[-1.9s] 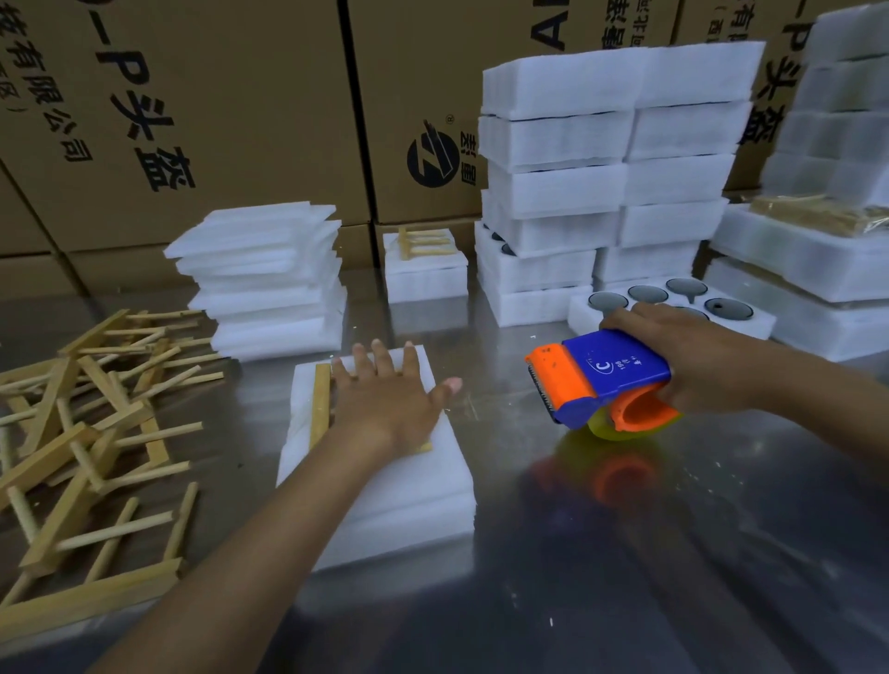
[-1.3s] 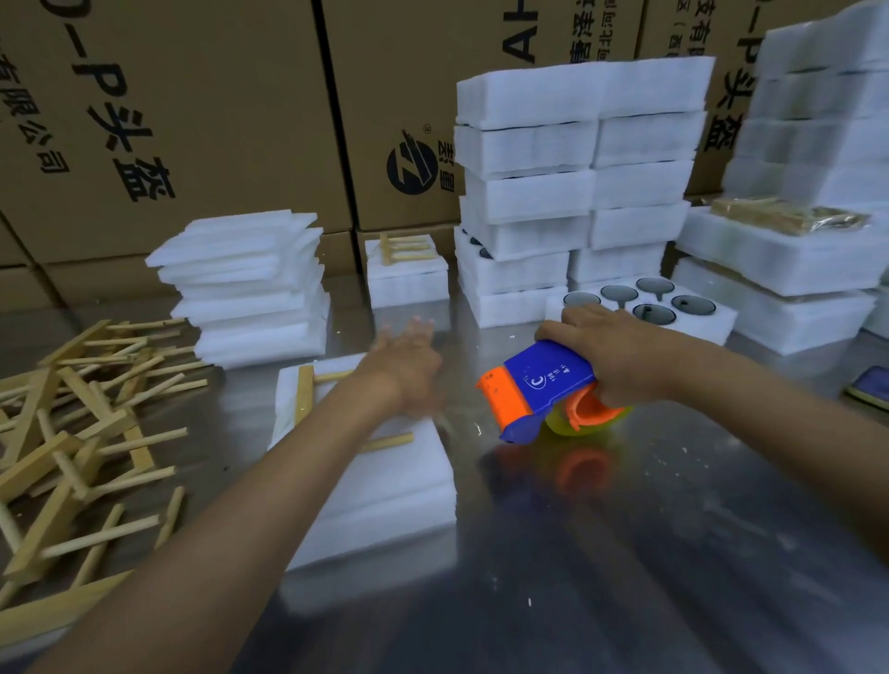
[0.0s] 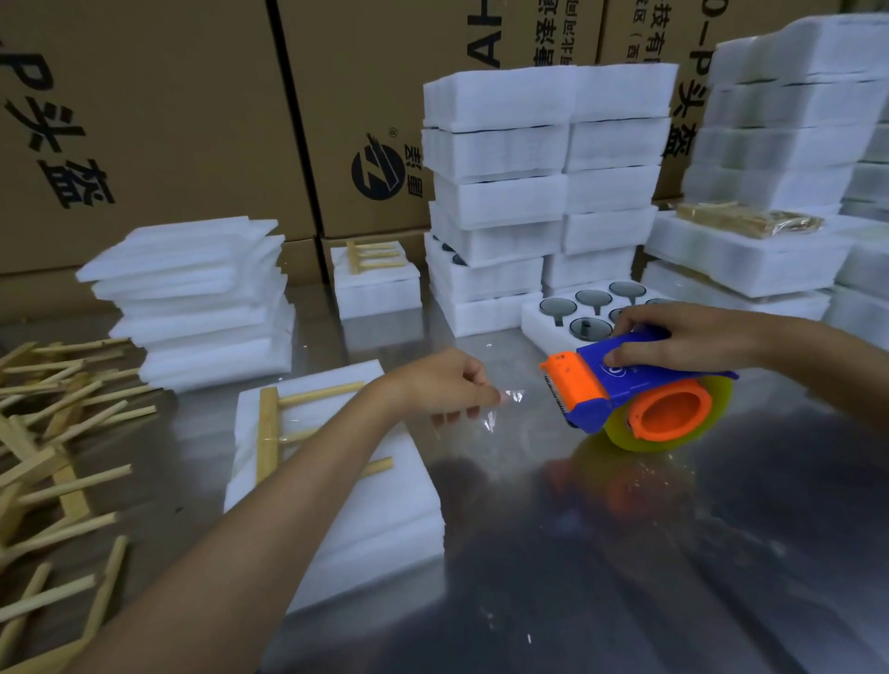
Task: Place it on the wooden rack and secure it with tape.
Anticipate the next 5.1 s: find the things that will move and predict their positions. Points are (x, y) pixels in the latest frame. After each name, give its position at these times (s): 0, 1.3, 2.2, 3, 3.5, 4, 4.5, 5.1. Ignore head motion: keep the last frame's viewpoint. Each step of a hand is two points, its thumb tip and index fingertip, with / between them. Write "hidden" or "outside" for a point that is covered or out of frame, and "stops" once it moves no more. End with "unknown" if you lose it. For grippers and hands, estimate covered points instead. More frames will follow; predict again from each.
blue and orange tape dispenser: (632, 393) (576, 413) (639, 393) (644, 471) (654, 476) (652, 485) (664, 496) (653, 501)
clear tape strip: (500, 404) (484, 428) (471, 364) (480, 367) (475, 371) (476, 373) (485, 395) (484, 397)
left hand: (510, 396)/(484, 406) (510, 408)/(504, 416) (482, 328)/(477, 342) (472, 348)/(495, 343) (470, 348)/(494, 343) (470, 350)/(493, 346) (495, 405)/(507, 399) (495, 400)/(508, 389)
right hand: (605, 360)/(615, 356) (543, 344)/(575, 355) (628, 315)/(640, 352) (665, 419)/(675, 433) (577, 428)/(593, 430) (589, 426)/(594, 422) (593, 431)/(599, 434) (575, 441)/(570, 435)

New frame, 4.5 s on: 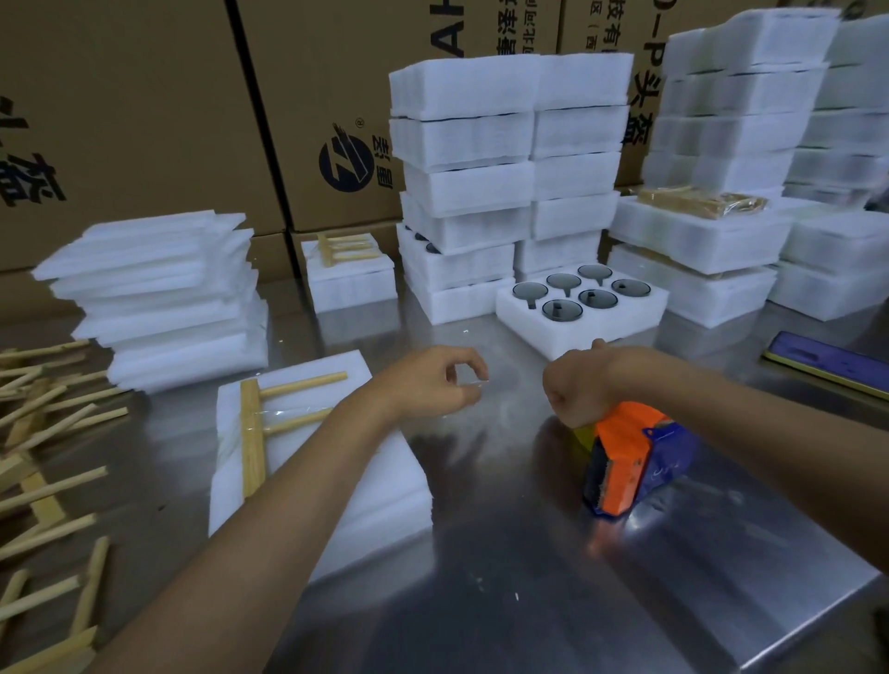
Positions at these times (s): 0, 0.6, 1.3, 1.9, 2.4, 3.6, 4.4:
blue and orange tape dispenser: (635, 453) (625, 458) (621, 436) (621, 436) (621, 436) (621, 436) (622, 426)
closed white foam box: (340, 479) (340, 479) (340, 479) (340, 479) (340, 479) (261, 486) (272, 506)
wooden peg rack: (282, 424) (282, 424) (282, 424) (282, 424) (282, 424) (226, 446) (257, 442)
clear tape strip: (465, 378) (464, 380) (474, 369) (467, 373) (432, 412) hidden (316, 421)
left hand: (475, 386)/(487, 380) (475, 381)/(487, 370) (464, 335)/(485, 345) (450, 346)/(489, 345) (402, 380)/(368, 339) (330, 403)/(329, 342) (545, 424)/(541, 379)
right hand: (569, 405)/(575, 407) (552, 416)/(548, 410) (535, 368)/(517, 387) (482, 362)/(479, 358) (465, 403)/(475, 390) (330, 449)/(341, 426) (638, 363)/(591, 361)

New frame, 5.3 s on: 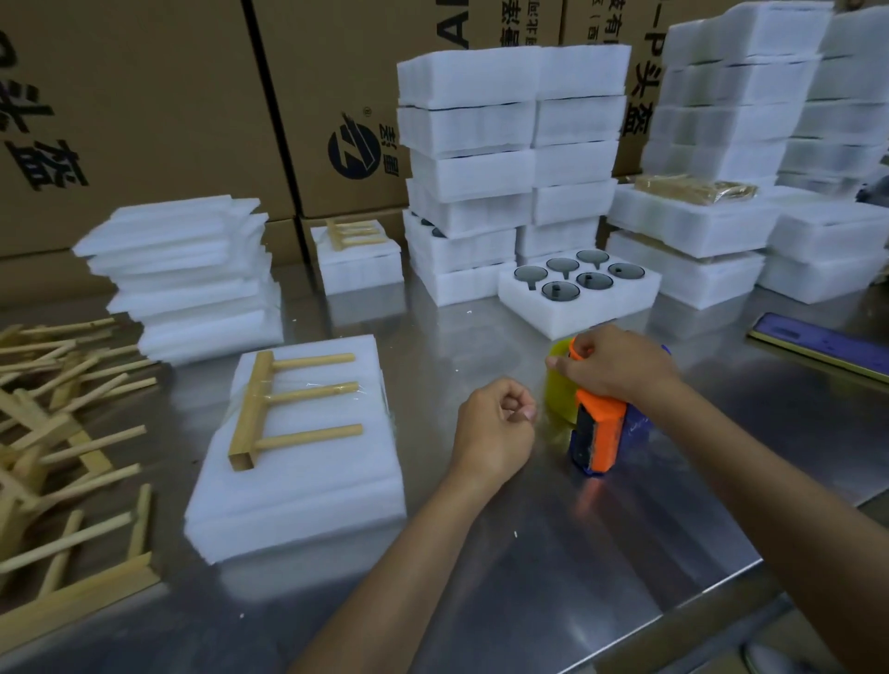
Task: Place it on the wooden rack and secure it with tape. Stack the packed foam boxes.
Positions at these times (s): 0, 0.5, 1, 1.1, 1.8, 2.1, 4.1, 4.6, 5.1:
blue and orange tape dispenser: (604, 414) (583, 408) (580, 405) (578, 404) (595, 390) stops
foam tray with six cups: (578, 286) (578, 286) (578, 286) (578, 286) (578, 286) (578, 286) (574, 275) (564, 277) (449, 271)
left hand: (521, 411)/(535, 413) (534, 449)/(552, 448) (587, 504)/(601, 439) (590, 512)/(604, 453) (489, 474)/(518, 447) (221, 396)/(203, 387) (525, 308)/(525, 283) (554, 311)/(553, 279) (414, 302)/(406, 290)
right hand: (550, 351)/(594, 371) (551, 344)/(572, 356) (552, 342)/(575, 355) (555, 340)/(576, 354) (522, 316)/(518, 321) (368, 374)/(366, 399) unknown

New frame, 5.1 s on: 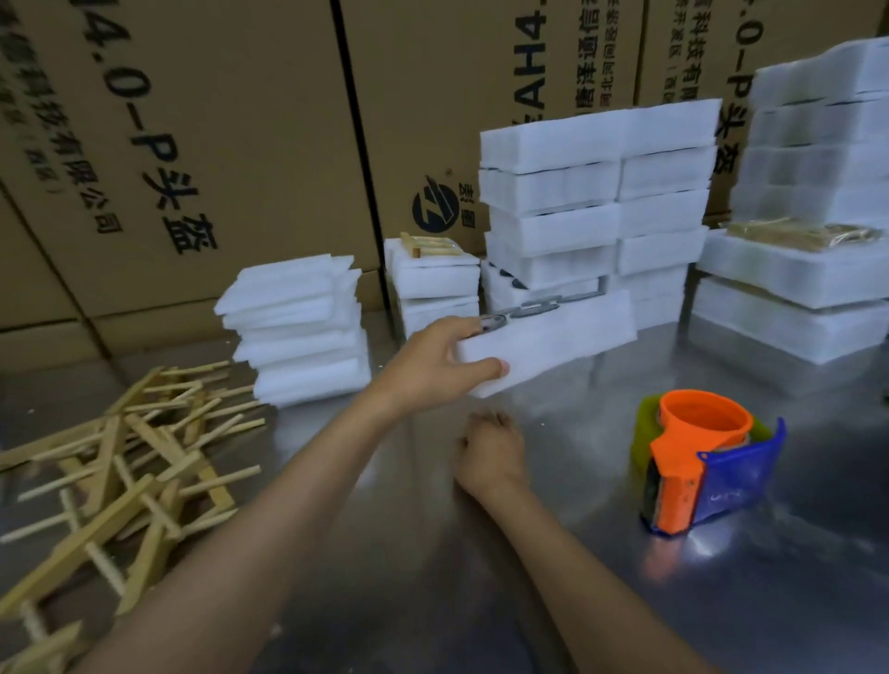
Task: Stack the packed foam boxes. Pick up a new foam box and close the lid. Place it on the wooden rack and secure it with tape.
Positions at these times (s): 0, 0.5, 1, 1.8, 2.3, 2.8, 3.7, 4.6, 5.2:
blue and orange tape dispenser: (704, 456) (704, 456) (704, 456) (704, 456) (704, 456) (704, 456) (704, 456) (689, 464) (635, 459)
foam tray with six cups: (549, 336) (368, 457) (413, 467) (420, 464) (429, 514) (418, 526) stops
white foam lid sheet: (285, 278) (285, 278) (279, 281) (382, 347) (414, 436) (407, 447) stops
wooden peg rack: (164, 521) (164, 521) (164, 521) (164, 521) (164, 521) (178, 543) (416, 417) (393, 420) (393, 420)
left hand: (508, 363)/(500, 350) (421, 491)/(404, 447) (303, 314)/(291, 289) (345, 429)/(369, 371) (377, 491)/(385, 446) (209, 505)/(224, 487) (425, 410)/(441, 403) (651, 505)/(642, 467) (555, 417)/(571, 417)
right hand: (463, 430)/(469, 424) (440, 402)/(443, 426) (465, 439)/(450, 413) (470, 427)/(463, 405) (465, 432)/(464, 399) (460, 426)/(461, 385) (453, 474)/(431, 458) (688, 493)/(679, 410) (630, 471)/(648, 433)

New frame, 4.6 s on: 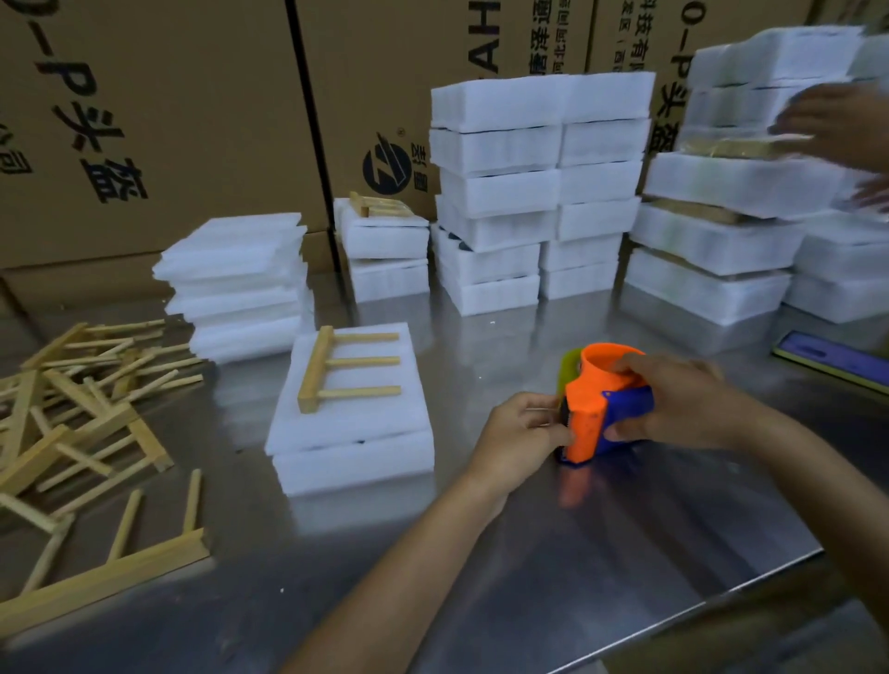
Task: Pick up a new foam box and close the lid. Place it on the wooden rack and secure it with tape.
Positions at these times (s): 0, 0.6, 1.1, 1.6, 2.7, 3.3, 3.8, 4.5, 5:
blue and orange tape dispenser: (604, 406) (554, 399) (521, 399) (514, 400) (484, 330) (486, 323) (467, 310) (458, 355) (452, 355)
left hand: (567, 439)/(562, 408) (486, 361)/(500, 362) (431, 355)/(440, 360) (424, 349)/(428, 359) (270, 325)/(279, 329) (281, 341)/(288, 330) (232, 313)/(246, 318) (306, 388)/(293, 397) (254, 341)/(261, 321)
right hand: (600, 429)/(599, 359) (548, 407)/(566, 374) (512, 347)/(501, 344) (526, 438)/(520, 367) (496, 354)/(472, 286) (494, 343)/(476, 283) (498, 323)/(449, 260) (487, 363)/(438, 309) (480, 362)/(429, 307)

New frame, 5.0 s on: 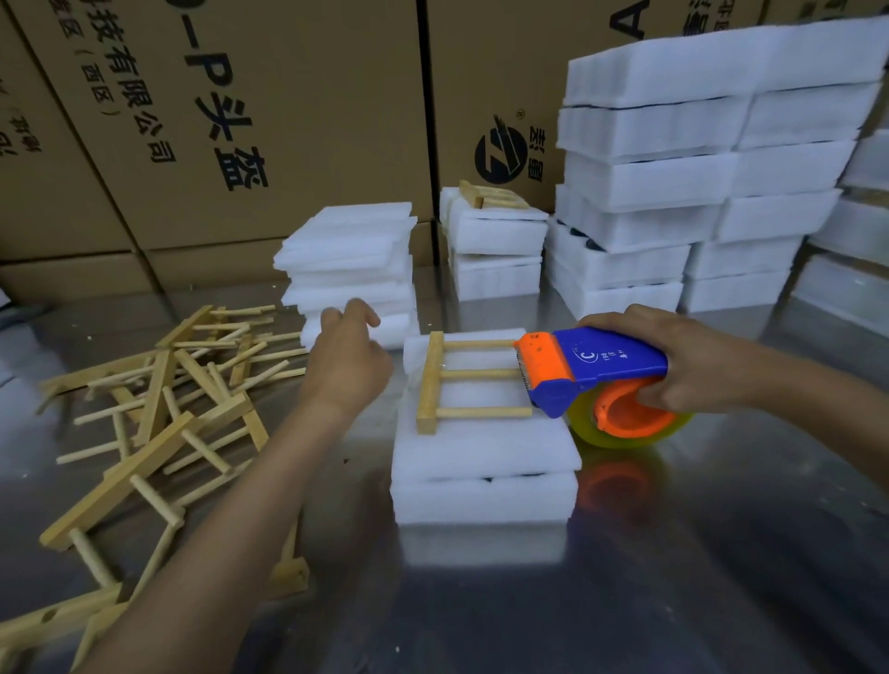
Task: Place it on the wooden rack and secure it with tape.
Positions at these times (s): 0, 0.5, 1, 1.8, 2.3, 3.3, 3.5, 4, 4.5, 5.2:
blue and orange tape dispenser: (600, 382) (601, 366) (564, 256) (405, 243) (601, 286) (611, 345) (638, 355) (785, 365) (759, 393) (716, 418)
wooden peg rack: (461, 377) (467, 375) (457, 375) (465, 376) (467, 377) (485, 387) (488, 387) (458, 380) stops
left hand: (370, 342)/(377, 321) (455, 350)/(450, 344) (470, 360)/(453, 394) (477, 384)/(422, 389) (471, 377)/(409, 326) (510, 381)/(491, 326) (504, 385)/(488, 334) (516, 332)/(506, 337) (607, 361)/(587, 388) (633, 371)/(617, 380)
right hand: (633, 394)/(578, 323) (625, 379)/(574, 305) (587, 258)/(517, 201) (428, 235)/(380, 191) (624, 297)/(564, 231) (642, 357)/(584, 288) (682, 374)/(617, 305) (845, 382)/(765, 310) (797, 405)/(733, 335) (737, 459)/(744, 406)

